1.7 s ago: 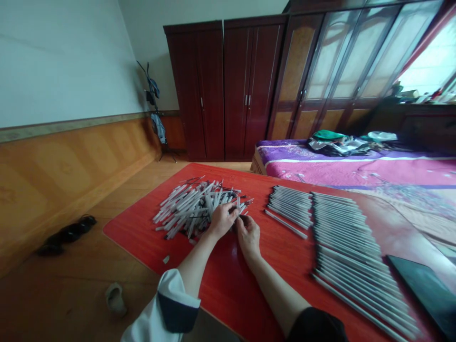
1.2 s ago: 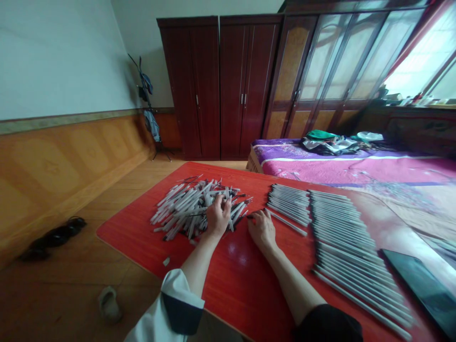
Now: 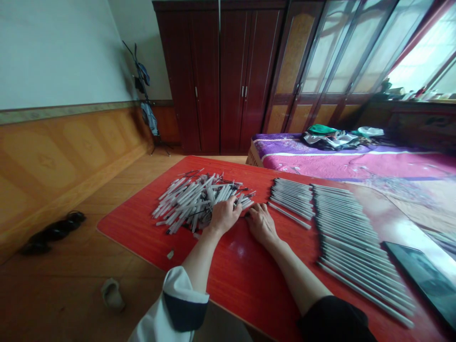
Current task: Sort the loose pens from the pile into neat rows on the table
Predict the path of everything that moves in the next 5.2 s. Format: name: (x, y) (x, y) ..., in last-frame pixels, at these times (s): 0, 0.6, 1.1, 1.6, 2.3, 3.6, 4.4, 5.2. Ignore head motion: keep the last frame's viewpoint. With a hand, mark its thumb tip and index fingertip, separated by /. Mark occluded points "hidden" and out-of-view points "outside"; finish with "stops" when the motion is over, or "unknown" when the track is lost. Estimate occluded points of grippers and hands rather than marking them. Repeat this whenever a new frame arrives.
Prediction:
grey pen barrel: (237, 199) (237, 197) (225, 188) (244, 197) (246, 203) (233, 189) (231, 188) (234, 190)
thin pen refill: hidden hidden (251, 208) (261, 187) (268, 200) (258, 210) hidden (243, 197)
left hand: (240, 204)/(238, 203) (241, 202)/(240, 201) (231, 190)/(231, 192) (244, 202)/(246, 203) (249, 214)/(252, 216) (237, 194)/(237, 195) (235, 193)/(236, 192) (238, 195)/(237, 194)
right hand: (247, 217)/(245, 218) (263, 203)/(263, 201) (247, 209)/(244, 209) (262, 200)/(260, 203) (270, 198)/(270, 203) (256, 212)/(253, 213) (248, 235)/(248, 230) (238, 199)/(235, 199)

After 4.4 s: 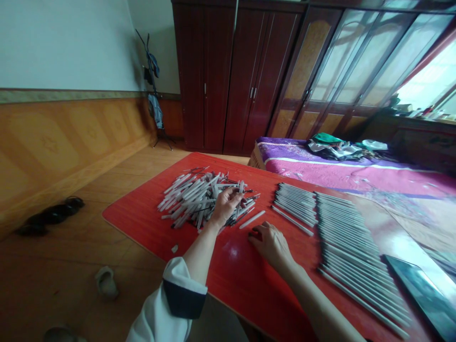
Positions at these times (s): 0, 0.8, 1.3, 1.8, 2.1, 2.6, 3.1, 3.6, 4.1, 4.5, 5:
grey pen barrel: (240, 189) (243, 192) (238, 188) (242, 190) (248, 192) (248, 194) (248, 199) (248, 200) stops
thin pen refill: hidden (252, 199) (252, 194) (251, 192) (260, 186) (258, 187) (257, 190) (255, 191) (253, 192) (251, 192) (256, 197)
left hand: (244, 194)/(244, 194) (247, 197)/(245, 196) (241, 194)/(239, 191) (244, 194)/(242, 193) (249, 198)/(248, 197) (251, 200)/(251, 199) (252, 202)/(251, 202) (251, 204)/(252, 203) (250, 202)/(252, 199) (249, 200)/(252, 197) (247, 204)/(252, 200)
right hand: (252, 237)/(252, 232) (246, 201)/(244, 201) (246, 199)/(244, 197) (247, 195)/(245, 194) (260, 187)/(257, 186) (257, 189)/(255, 188) (259, 192)/(256, 193) (258, 194)/(255, 196) (256, 193)/(255, 196) (255, 192)/(253, 193) (254, 196)/(254, 200)

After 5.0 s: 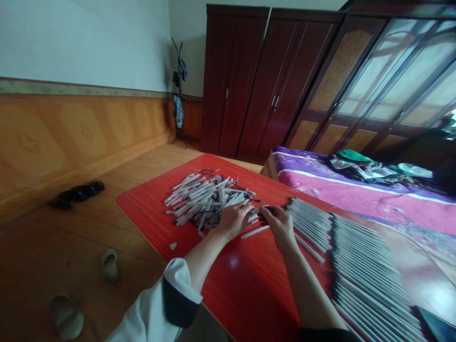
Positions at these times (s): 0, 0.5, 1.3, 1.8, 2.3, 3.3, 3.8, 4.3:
left hand: (252, 213)/(258, 210) (256, 222)/(261, 220) stops
right hand: (261, 206)/(260, 210) (265, 221)/(264, 223) stops

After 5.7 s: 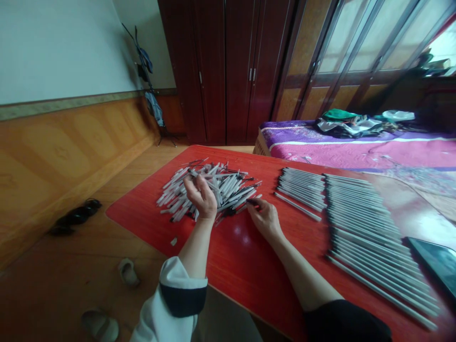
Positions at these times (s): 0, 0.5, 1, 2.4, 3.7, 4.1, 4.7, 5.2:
grey pen barrel: (200, 181) (172, 179) (214, 176) (227, 181) (237, 188) (240, 188) (284, 200) (288, 201)
grey pen with black tip: (298, 206) (298, 206) (298, 206) (298, 206) (298, 206) (298, 206) (298, 206) (290, 199)
left hand: (199, 176)/(199, 175) (161, 174)/(163, 173) (207, 161)/(209, 165) (220, 168)/(219, 170) (233, 175)/(233, 178) (232, 176)/(232, 178) (226, 175)/(223, 171) (225, 177)/(222, 171)
right hand: (250, 205)/(245, 202) (201, 228)/(206, 228) (233, 206)/(233, 208) (242, 201)/(240, 198) (243, 202)/(241, 203) (245, 200)/(242, 201) (302, 212)/(301, 216) (306, 207)/(303, 209)

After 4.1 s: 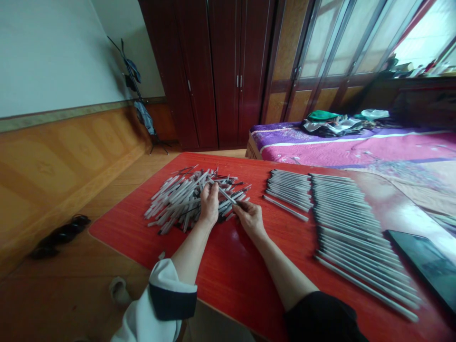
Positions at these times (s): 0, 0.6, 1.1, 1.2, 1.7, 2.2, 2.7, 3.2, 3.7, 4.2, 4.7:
grey pen barrel: (227, 195) (271, 203) (275, 204) (275, 203) (282, 206) stops
grey pen with black tip: (286, 208) (286, 208) (276, 202) (276, 201) (283, 204) stops
grey pen barrel: hidden hidden hidden hidden hidden hidden hidden (237, 200) (238, 201) (222, 179) (219, 179)
left hand: (218, 183)/(218, 185) (212, 182)/(210, 178) (212, 185)/(209, 178) (215, 187)/(213, 180) (229, 200)/(231, 198) (221, 200)/(225, 199) (225, 205)/(228, 203) (239, 206)/(236, 206) (235, 203)/(232, 203) (219, 186)/(219, 186) (217, 185)/(218, 186)
right hand: (233, 206)/(230, 207) (288, 214)/(288, 218) (293, 209)/(291, 210) (292, 206)/(290, 208) (236, 209)/(234, 208) (239, 211)/(235, 207) (243, 207)/(239, 203) (247, 206)/(242, 198) (253, 203)/(250, 192) (235, 209)/(230, 204) (238, 212)/(234, 210)

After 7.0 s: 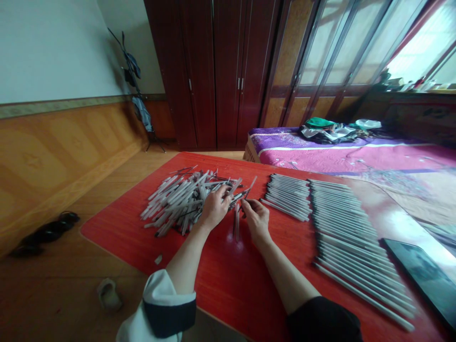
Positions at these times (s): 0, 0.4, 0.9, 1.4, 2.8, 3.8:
grey pen barrel: (234, 187) (239, 197) (238, 197) (239, 197) (224, 180) (220, 179)
thin pen refill: (249, 188) (271, 196) (266, 197) (260, 197) hidden hidden
left hand: (232, 196)/(235, 191) (232, 201)/(234, 200) (230, 204)/(236, 202) (231, 203)/(237, 202) (227, 189)/(228, 188) (224, 186)/(223, 182)
right hand: (244, 200)/(241, 202) (266, 196)/(268, 197) (263, 196)/(265, 198) (261, 194)/(261, 197) (238, 211)/(236, 211) (221, 223)/(221, 222)

